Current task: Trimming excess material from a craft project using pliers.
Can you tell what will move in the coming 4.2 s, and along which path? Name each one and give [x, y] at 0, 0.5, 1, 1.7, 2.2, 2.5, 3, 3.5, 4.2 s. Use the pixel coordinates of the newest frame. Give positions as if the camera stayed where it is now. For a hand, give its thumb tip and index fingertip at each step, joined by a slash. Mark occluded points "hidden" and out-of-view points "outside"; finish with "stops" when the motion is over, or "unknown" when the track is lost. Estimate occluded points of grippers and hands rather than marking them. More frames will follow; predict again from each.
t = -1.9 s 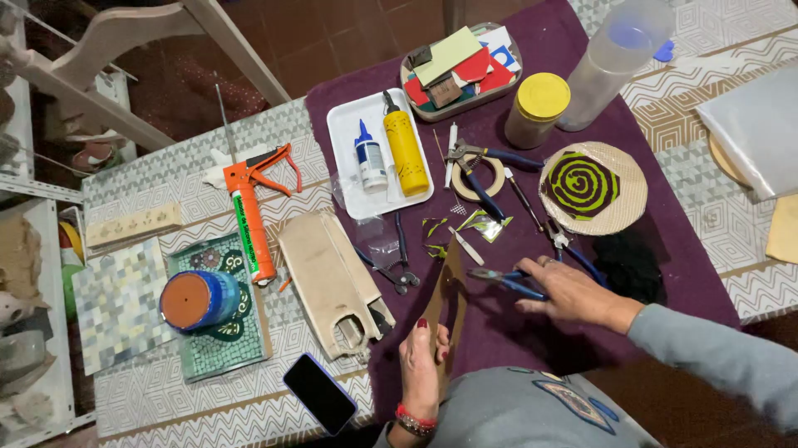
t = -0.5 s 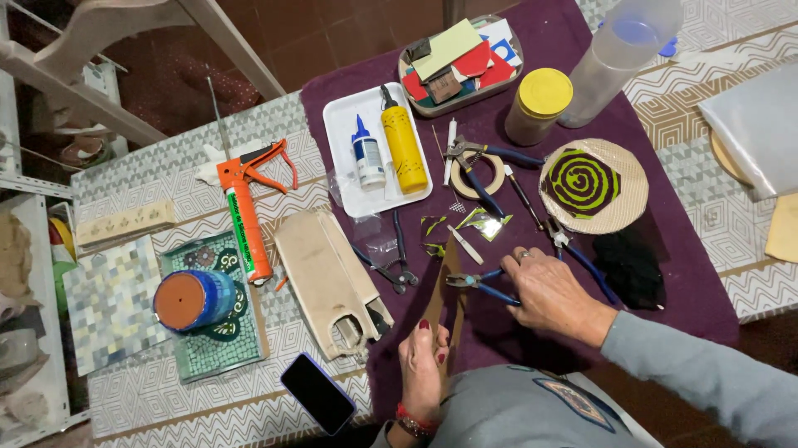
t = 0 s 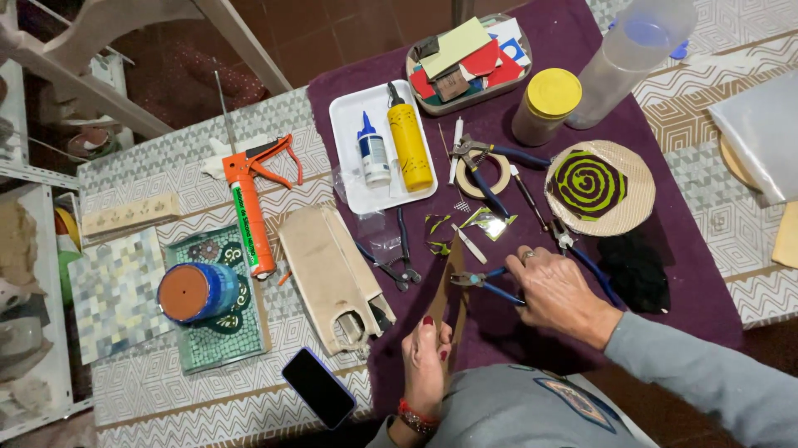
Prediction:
right hand: [530, 297]/[523, 268] [531, 300]/[519, 269] [521, 309]/[528, 305] [531, 306]/[533, 277] [521, 311]/[522, 280] [519, 312]/[518, 275] [520, 312]/[518, 274] [522, 310]/[520, 271] [522, 311]/[525, 281]

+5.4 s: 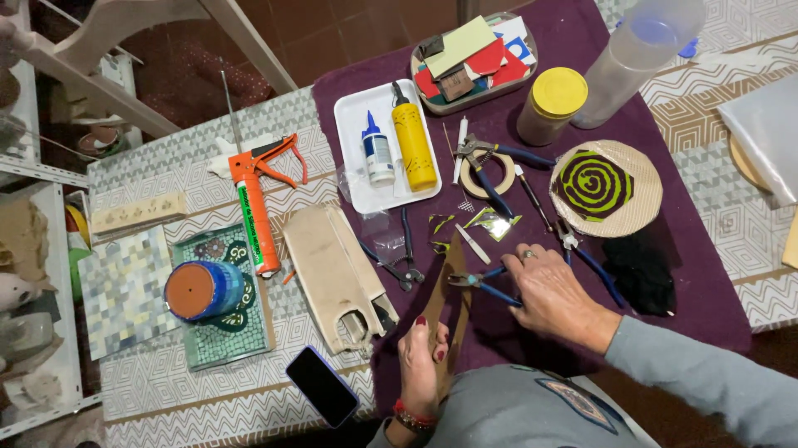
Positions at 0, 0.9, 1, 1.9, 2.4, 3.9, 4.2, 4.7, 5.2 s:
right hand: [519, 304]/[512, 261] [519, 301]/[519, 277] [519, 303]/[520, 278] [512, 277]/[505, 260] [515, 305]/[514, 267] [532, 294]/[519, 267] [520, 280]/[505, 253] [527, 302]/[515, 259] [518, 307]/[515, 272]

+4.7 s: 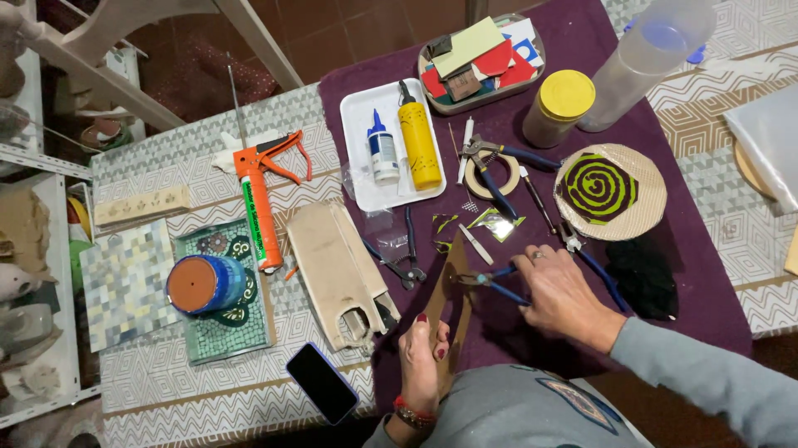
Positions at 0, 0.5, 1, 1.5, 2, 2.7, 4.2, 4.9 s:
right hand: [531, 303]/[519, 261] [522, 309]/[519, 273] [521, 311]/[521, 299] [524, 312]/[525, 283] [526, 307]/[531, 278] [516, 301]/[521, 280] [530, 293]/[521, 267] [529, 293]/[508, 254]

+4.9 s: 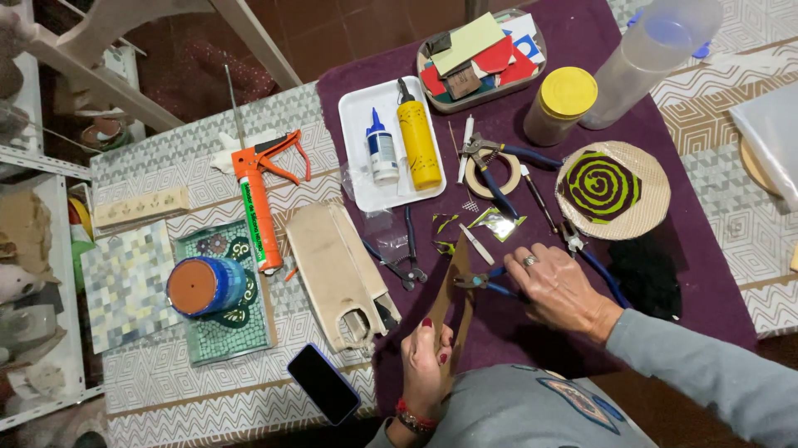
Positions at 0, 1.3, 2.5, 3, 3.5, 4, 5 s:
left hand: [426, 326]/[449, 346] [429, 323]/[450, 340] [431, 326]/[451, 346] [437, 327]/[461, 322] [414, 319]/[439, 338] [405, 319]/[430, 323] [413, 323]/[438, 339]
right hand: [531, 292]/[510, 253] [540, 288]/[535, 270] [532, 267]/[528, 263] [542, 320]/[542, 314] [514, 262]/[509, 254] [525, 307]/[526, 278] [518, 304]/[511, 270]

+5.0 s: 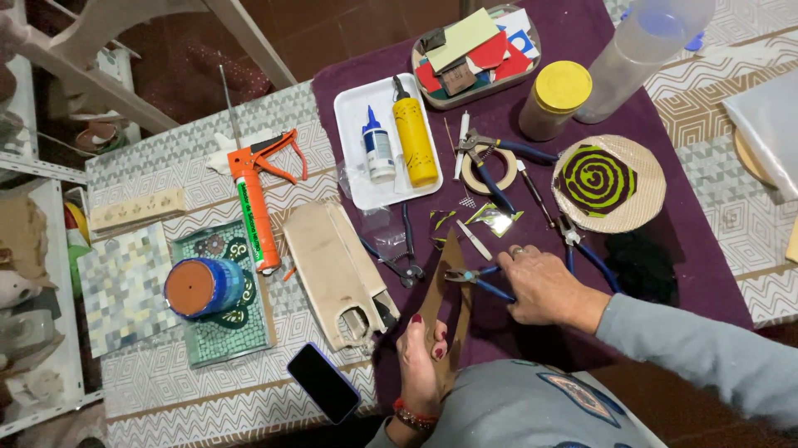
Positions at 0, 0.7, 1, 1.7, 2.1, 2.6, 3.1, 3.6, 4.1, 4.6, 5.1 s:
right hand: [519, 301]/[511, 267] [523, 287]/[515, 266] [519, 260]/[518, 262] [513, 303]/[509, 266] [509, 308]/[512, 273] [520, 299]/[504, 256] [515, 301]/[509, 266] [515, 301]/[515, 277] [532, 300]/[530, 275] [528, 292]/[507, 250] [518, 297]/[501, 250]

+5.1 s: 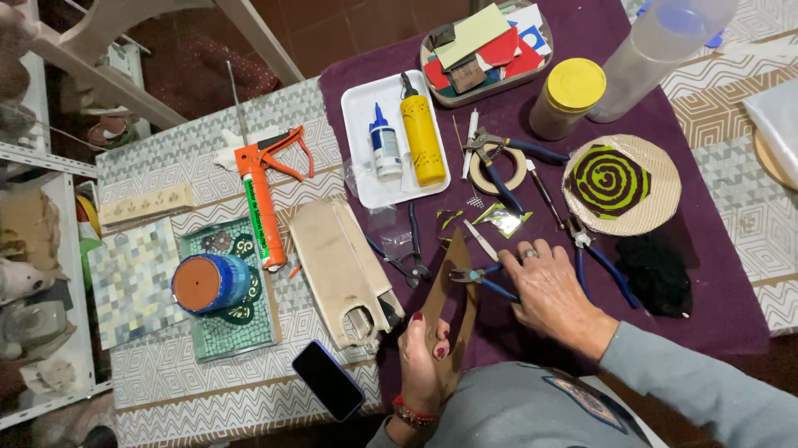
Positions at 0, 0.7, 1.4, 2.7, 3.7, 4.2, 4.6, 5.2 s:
left hand: [416, 318]/[443, 327] [421, 320]/[447, 341] [418, 317]/[442, 333] [425, 320]/[450, 341] [426, 317]/[446, 337] [407, 311]/[432, 304] [409, 313]/[436, 317] [409, 311]/[433, 329]
right hand: [523, 297]/[507, 250] [518, 299]/[523, 271] [518, 299]/[512, 247] [516, 300]/[523, 278] [527, 296]/[529, 276] [517, 299]/[508, 254] [515, 295]/[502, 252] [511, 271]/[495, 237]

